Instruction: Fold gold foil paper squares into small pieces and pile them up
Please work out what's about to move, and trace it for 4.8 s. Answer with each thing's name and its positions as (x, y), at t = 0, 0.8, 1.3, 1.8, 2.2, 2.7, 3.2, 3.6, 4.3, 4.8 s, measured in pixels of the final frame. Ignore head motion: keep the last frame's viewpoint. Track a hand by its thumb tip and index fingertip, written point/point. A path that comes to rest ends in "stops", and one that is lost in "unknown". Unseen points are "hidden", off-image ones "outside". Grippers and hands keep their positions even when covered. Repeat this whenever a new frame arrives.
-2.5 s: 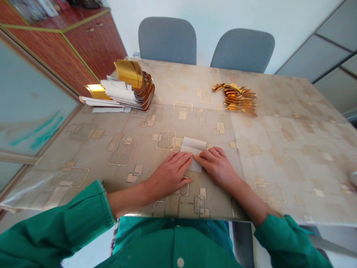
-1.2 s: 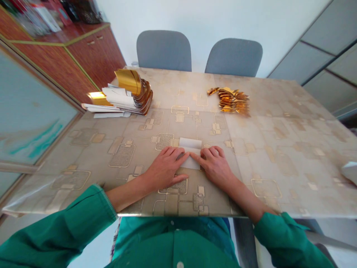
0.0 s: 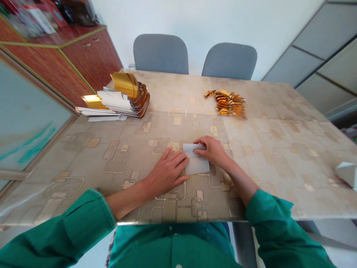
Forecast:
left hand: (188, 176)/(189, 161) (186, 174)/(187, 162) (194, 181)/(197, 157) (192, 182)/(195, 158) (191, 180)/(195, 158) (184, 187)/(191, 169) (188, 185)/(193, 167) (185, 167)/(194, 166) (189, 168)/(192, 164) (186, 163)/(191, 164)
right hand: (196, 150)/(195, 145) (200, 160)/(195, 156) (197, 165)/(196, 157) (205, 162)/(205, 155) (201, 167)/(199, 158) (203, 154)/(197, 150) (209, 158)/(199, 155) (207, 157)/(197, 154) (194, 168)/(192, 165) (193, 165)/(192, 165)

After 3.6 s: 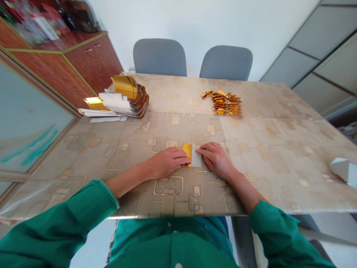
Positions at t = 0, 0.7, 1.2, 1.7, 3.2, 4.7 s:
left hand: (183, 165)/(191, 164) (187, 165)/(190, 162) (183, 160)/(189, 162) (184, 160)/(189, 162) (190, 156)/(187, 157) (188, 154)/(186, 155)
right hand: (205, 155)/(194, 152) (191, 165)/(190, 162) (190, 163)/(190, 163) (192, 159)/(193, 163) (193, 161)/(194, 163) (193, 166)/(189, 165)

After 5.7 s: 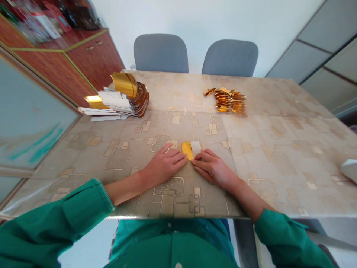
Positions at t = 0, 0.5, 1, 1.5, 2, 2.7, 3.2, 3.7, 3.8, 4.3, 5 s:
left hand: (180, 163)/(188, 160) (189, 162)/(190, 162) (180, 163)/(189, 161) (186, 155)/(188, 155) (188, 161)/(187, 158) (191, 161)/(188, 161) (188, 163)/(190, 162) (188, 169)/(192, 164) (187, 168)/(192, 163) (185, 165)/(191, 162) (180, 167)/(188, 162)
right hand: (196, 167)/(190, 166) (196, 165)/(193, 166) (198, 168)/(193, 169) (197, 165)/(194, 161) (197, 162)/(195, 164) (194, 156)/(197, 159) (193, 156)/(197, 155) (196, 154)/(199, 154) (195, 156)/(198, 154) (200, 154)/(201, 152) (200, 156)/(192, 151)

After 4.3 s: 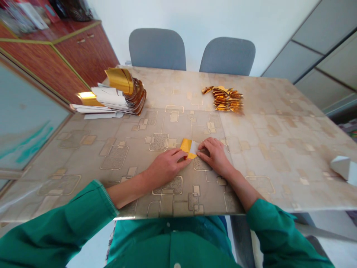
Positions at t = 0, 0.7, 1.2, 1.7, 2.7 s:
left hand: (184, 164)/(190, 160) (179, 165)/(187, 161) (182, 157)/(184, 157) (180, 156)/(185, 155) (183, 165)/(183, 154)
right hand: (198, 152)/(199, 151) (199, 155)/(191, 150) (191, 165)/(190, 154) (190, 158)/(191, 155) (191, 158)/(191, 157)

